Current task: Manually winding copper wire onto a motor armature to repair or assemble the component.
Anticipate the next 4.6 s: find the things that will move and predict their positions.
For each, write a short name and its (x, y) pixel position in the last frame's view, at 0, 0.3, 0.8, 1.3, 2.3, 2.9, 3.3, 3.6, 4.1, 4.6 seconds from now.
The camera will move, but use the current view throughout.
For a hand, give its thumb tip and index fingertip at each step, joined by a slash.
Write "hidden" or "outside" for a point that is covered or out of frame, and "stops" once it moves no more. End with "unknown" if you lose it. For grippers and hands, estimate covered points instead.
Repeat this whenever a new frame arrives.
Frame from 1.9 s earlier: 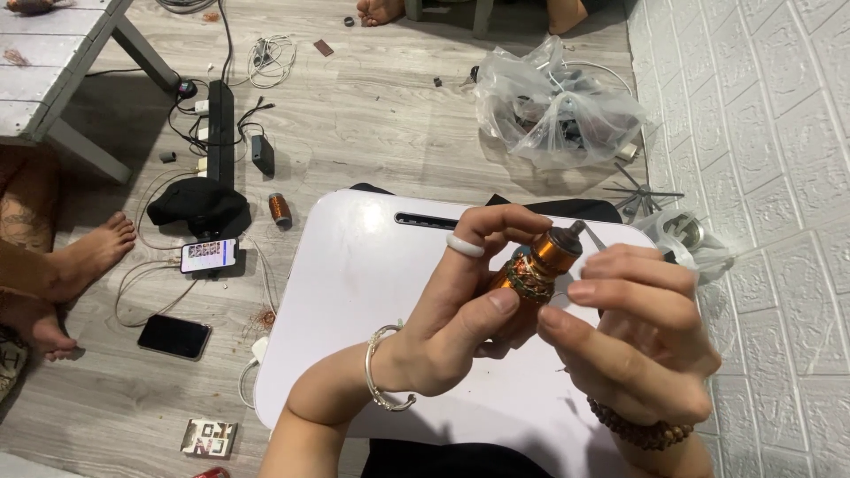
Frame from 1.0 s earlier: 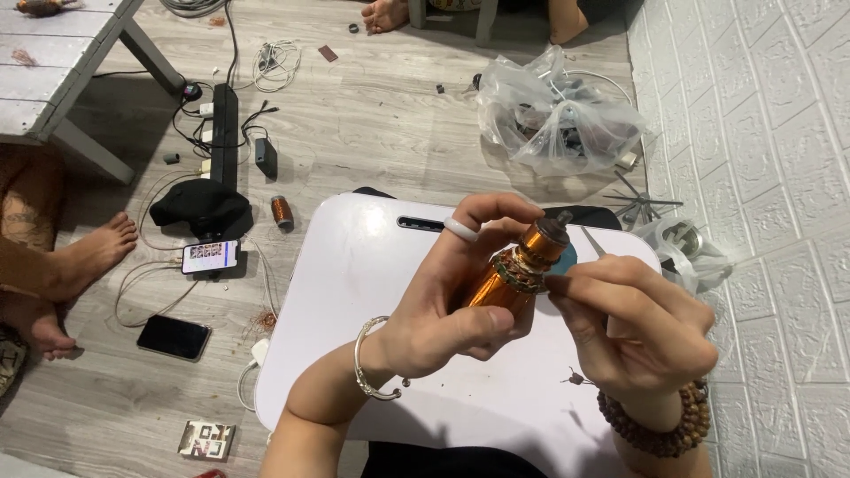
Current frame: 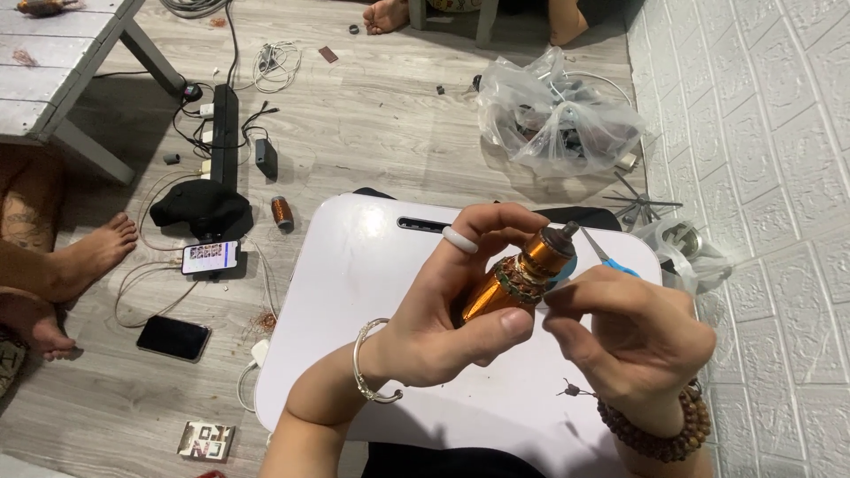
copper-wound motor armature: (518, 280) (521, 283) (519, 285) (530, 288) (528, 279) (544, 266) (542, 282) (534, 280) (483, 269) (461, 284)
left hand: (525, 317)/(539, 231) (511, 328)/(541, 235) (511, 326)/(543, 236) (522, 332)/(551, 238) (535, 314)/(546, 210) (527, 267)/(555, 248) (532, 305)/(553, 264) (534, 303)/(541, 254) (484, 285)/(479, 249) (465, 296)/(461, 269)
right hand: (552, 319)/(564, 296) (563, 317)/(572, 311) (562, 317)/(561, 302) (561, 319)/(562, 306) (561, 299)/(575, 282) (568, 288)/(573, 288) (577, 304)/(581, 304) (559, 297)/(562, 294) (496, 278)/(501, 289) (474, 294)/(479, 283)

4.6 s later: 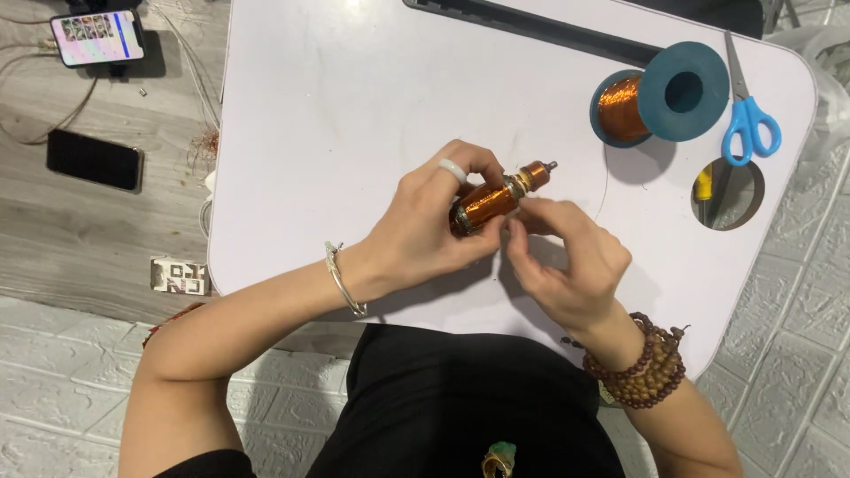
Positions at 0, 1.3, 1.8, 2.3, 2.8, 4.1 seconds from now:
copper-wound motor armature: (494, 202) (478, 247) (477, 254) (475, 244) stops
thin copper wire strand: (600, 206) (531, 208) (536, 217) (521, 246) (530, 245) (532, 248)
left hand: (498, 217)/(498, 180) (486, 266)/(476, 231) (487, 269)/(475, 239) (458, 250)/(469, 231) (457, 249)/(467, 226) (463, 252)/(464, 233)
right hand: (512, 215)/(523, 202) (506, 281)/(515, 267) (510, 280)/(507, 269) (497, 279)/(503, 269) stops

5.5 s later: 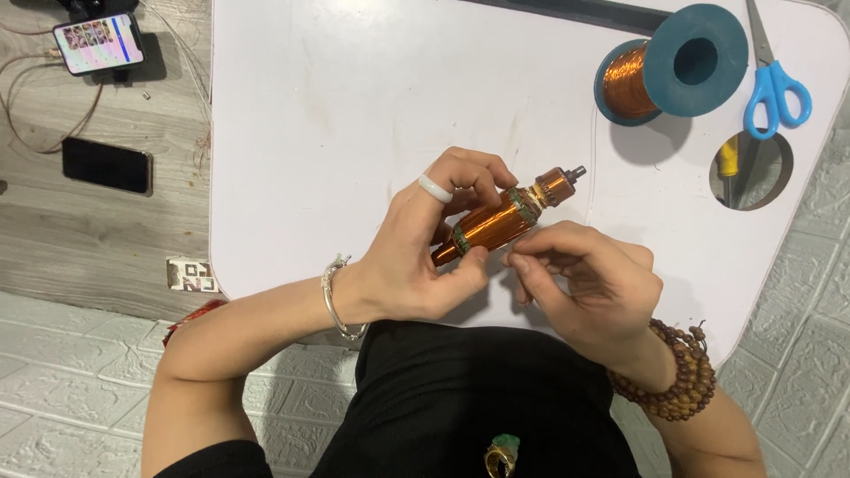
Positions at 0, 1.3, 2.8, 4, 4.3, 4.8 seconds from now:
copper-wound motor armature: (502, 222) (502, 228) (508, 231) (501, 215) (507, 206) (515, 193)
thin copper wire strand: (590, 212) (604, 218) (584, 211) (588, 210) (597, 214) (613, 194)
left hand: (478, 247)/(491, 202) (498, 252)/(494, 210) (507, 259)/(494, 224) (497, 242)/(493, 223) (498, 231)/(497, 227) (501, 220)/(496, 218)
right hand: (512, 261)/(522, 246) (512, 250)/(522, 252) (512, 256)/(521, 261) (517, 249)/(514, 251) (516, 244)/(517, 243) (518, 228)/(531, 215)

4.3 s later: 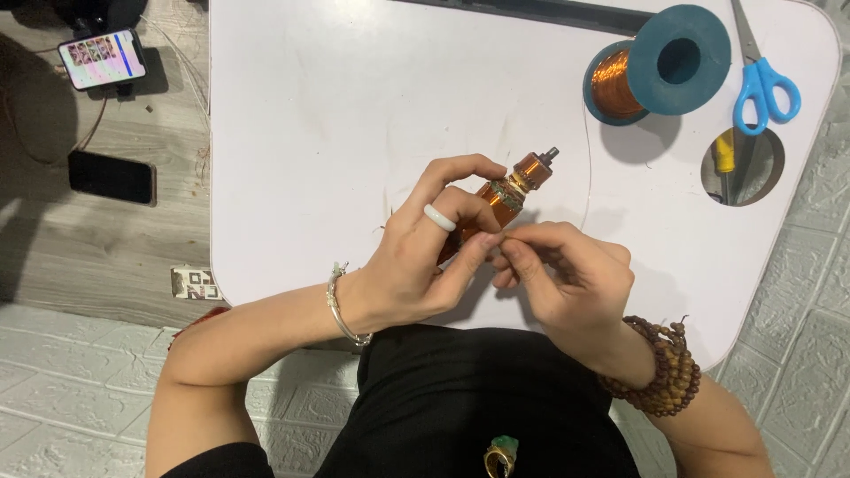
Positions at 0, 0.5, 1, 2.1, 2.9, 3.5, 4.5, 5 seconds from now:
copper-wound motor armature: (495, 206) (503, 194) (504, 189) (503, 186) (487, 192) (487, 199) (483, 190) (478, 184)
thin copper wire strand: (584, 212) (599, 192) (609, 201) (626, 203) (604, 188) (595, 201) (621, 210) (613, 216)
left hand: (487, 231)/(486, 227) (490, 220)/(486, 218) (481, 197)/(483, 200) (489, 206)/(489, 204) (470, 212)/(471, 179) (490, 222)/(481, 184) (467, 209)/(483, 177) (469, 209)/(479, 166)
right hand: (507, 243)/(508, 243) (508, 228)/(520, 214) (504, 218)/(504, 212) (513, 218)/(512, 209) (501, 232)/(509, 205) (497, 233)/(498, 222) (498, 215)/(496, 214) (489, 211)/(485, 213)

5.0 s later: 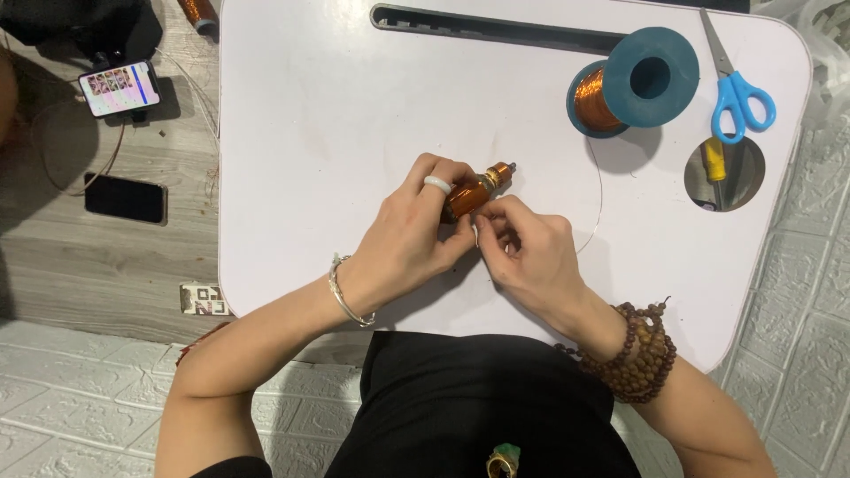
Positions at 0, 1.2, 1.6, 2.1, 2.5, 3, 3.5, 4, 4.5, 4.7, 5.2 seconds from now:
thin copper wire strand: (598, 223) (590, 226) (598, 227) (586, 203) (579, 196) (571, 186) (567, 191) (563, 194) stops
left hand: (461, 219)/(469, 178) (459, 209)/(450, 201) (445, 205)/(446, 201) (451, 200)/(451, 198) (460, 192)/(457, 189) (455, 220)/(450, 195) stops
right hand: (481, 221)/(477, 223) (475, 214)/(471, 215) (480, 213)/(478, 214) (475, 209)/(473, 199) (471, 205)/(469, 194) (488, 201)/(483, 196) (486, 216)/(484, 212) (485, 218)/(487, 216) (479, 216)/(477, 213) (479, 214)/(476, 211) (475, 210)/(471, 211)

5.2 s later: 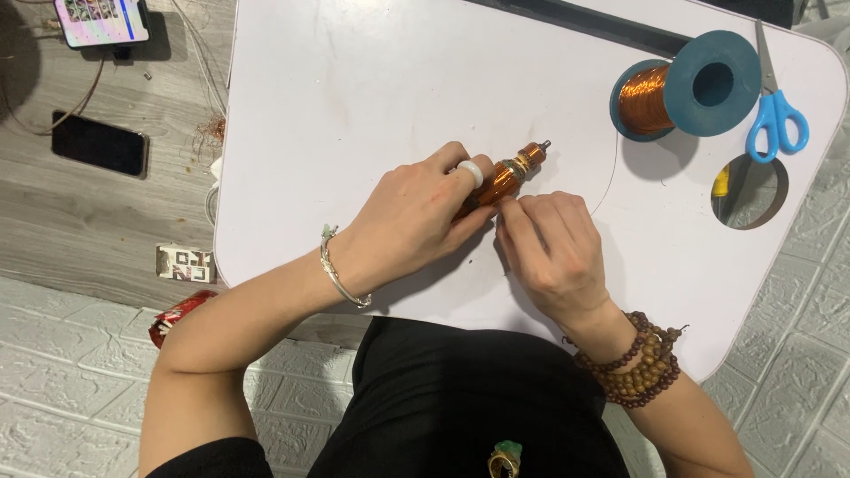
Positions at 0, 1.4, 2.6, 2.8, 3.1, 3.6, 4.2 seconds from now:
left hand: (484, 212)/(481, 182) (483, 204)/(476, 192) (487, 212)/(480, 194) (490, 212)/(480, 195) (490, 213)/(479, 196) (490, 213)/(479, 197) (493, 204)/(475, 204)

